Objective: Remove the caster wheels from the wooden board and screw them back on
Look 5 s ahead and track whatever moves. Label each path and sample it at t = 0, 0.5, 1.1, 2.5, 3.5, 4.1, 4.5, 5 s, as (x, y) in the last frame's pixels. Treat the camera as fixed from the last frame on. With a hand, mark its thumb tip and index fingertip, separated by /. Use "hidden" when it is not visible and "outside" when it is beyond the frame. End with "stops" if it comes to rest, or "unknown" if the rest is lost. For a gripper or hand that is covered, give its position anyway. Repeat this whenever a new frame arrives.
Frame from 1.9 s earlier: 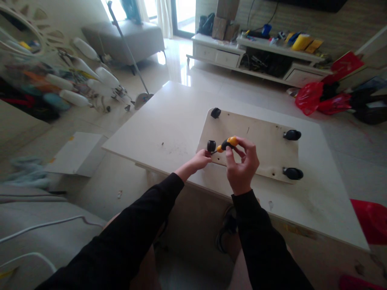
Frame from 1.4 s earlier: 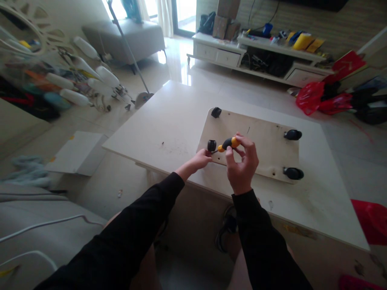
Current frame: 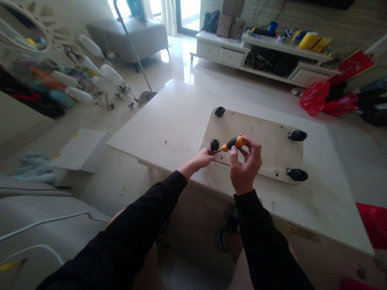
yellow and black screwdriver: (232, 144) (231, 145) (229, 144) (232, 145) (226, 145) (240, 145) (238, 144) (235, 144)
left hand: (215, 160)/(218, 159) (216, 160)/(218, 159) (216, 160)/(217, 158) (216, 161)/(217, 157) (216, 161)/(219, 157) (214, 155)/(213, 153) (213, 155)/(212, 150) (213, 155)/(212, 149)
right hand: (232, 148)/(241, 137) (229, 148)/(239, 138) (227, 149)/(238, 138) (230, 148)/(239, 134) (228, 151)/(230, 137) (242, 149)/(247, 137) (239, 148)/(244, 137) (236, 149)/(240, 137)

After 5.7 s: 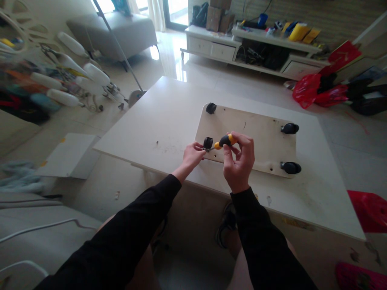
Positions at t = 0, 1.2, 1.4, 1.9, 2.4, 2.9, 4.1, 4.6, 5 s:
yellow and black screwdriver: (224, 142) (222, 142) (222, 142) (221, 143) (220, 142) (217, 143) (236, 143) (238, 143) (240, 143)
left hand: (205, 153)/(205, 148) (208, 154)/(210, 154) (208, 153)/(209, 154) (209, 154)/(210, 154) (208, 154)/(210, 155) (209, 154)/(210, 155) (209, 152)/(208, 152) stops
right hand: (226, 147)/(229, 134) (225, 146)/(230, 133) (227, 147)/(229, 133) (219, 147)/(226, 136) (222, 147)/(228, 133) (218, 150)/(223, 136) (236, 147)/(246, 134) (238, 147)/(247, 134) (239, 148)/(247, 135)

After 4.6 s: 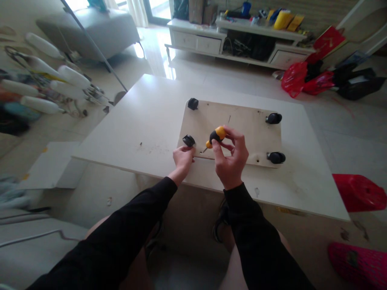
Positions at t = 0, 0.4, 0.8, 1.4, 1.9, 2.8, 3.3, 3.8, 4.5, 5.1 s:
yellow and black screwdriver: (214, 138) (216, 138) (216, 139) (215, 139) (214, 140) (214, 137) (211, 131) (207, 132) (209, 132) (204, 129)
black caster wheel: (189, 141) (189, 141) (188, 141) (188, 141) (189, 141) (188, 144) (188, 144) (186, 142) (189, 144) (196, 146)
left hand: (195, 149)/(194, 149) (196, 148)/(194, 149) (197, 149)/(194, 149) (196, 148)/(194, 149) (196, 147)/(194, 147) (148, 145)/(144, 144) (190, 152)/(190, 156) (184, 148)/(185, 148) (184, 142)/(183, 141) (195, 139)/(197, 142)
right hand: (215, 142)/(221, 128) (216, 142)/(222, 128) (217, 142)/(222, 129) (215, 143)/(221, 129) (214, 143)/(220, 129) (214, 140)/(222, 127) (210, 136)/(221, 125) (208, 137)/(217, 126) (209, 136)/(213, 123) (206, 135)/(202, 118)

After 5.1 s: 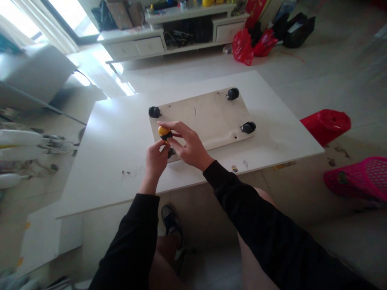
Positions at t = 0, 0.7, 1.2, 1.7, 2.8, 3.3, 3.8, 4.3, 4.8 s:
yellow and black screwdriver: (165, 135) (167, 135) (167, 136) (172, 137) (178, 134) (174, 135) (175, 135) (185, 127) (188, 125)
right hand: (171, 138)/(157, 126) (166, 139)/(163, 123) (162, 140)/(164, 130) (164, 141)/(165, 130) (167, 136)/(177, 121) (166, 140)/(170, 130) (168, 137)/(168, 128) (176, 126)/(178, 119) (179, 124)/(180, 117)

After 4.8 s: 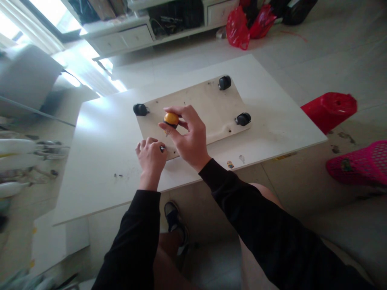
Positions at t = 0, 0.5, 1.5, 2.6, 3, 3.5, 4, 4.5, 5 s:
yellow and black screwdriver: (170, 122) (173, 120) (173, 121) (174, 123) (167, 127) (160, 128) (142, 135) (135, 133) (130, 133)
small dark screw: hidden hidden hidden (118, 168) (115, 181) stops
left hand: (163, 147)/(167, 149) (163, 147)/(166, 148) (163, 147)/(164, 148) (118, 166)/(116, 169) (116, 179)/(113, 181) (156, 168)/(153, 153) (167, 170)/(168, 158) (154, 163)/(157, 152) (152, 163)/(156, 156)
right hand: (157, 122)/(160, 113) (162, 122)/(161, 110) (161, 122)/(165, 112) (164, 120)/(167, 110) (157, 126)/(161, 115) (156, 127)/(160, 115) (144, 134)/(142, 119) (142, 134)/(131, 113) (138, 136)/(123, 117)

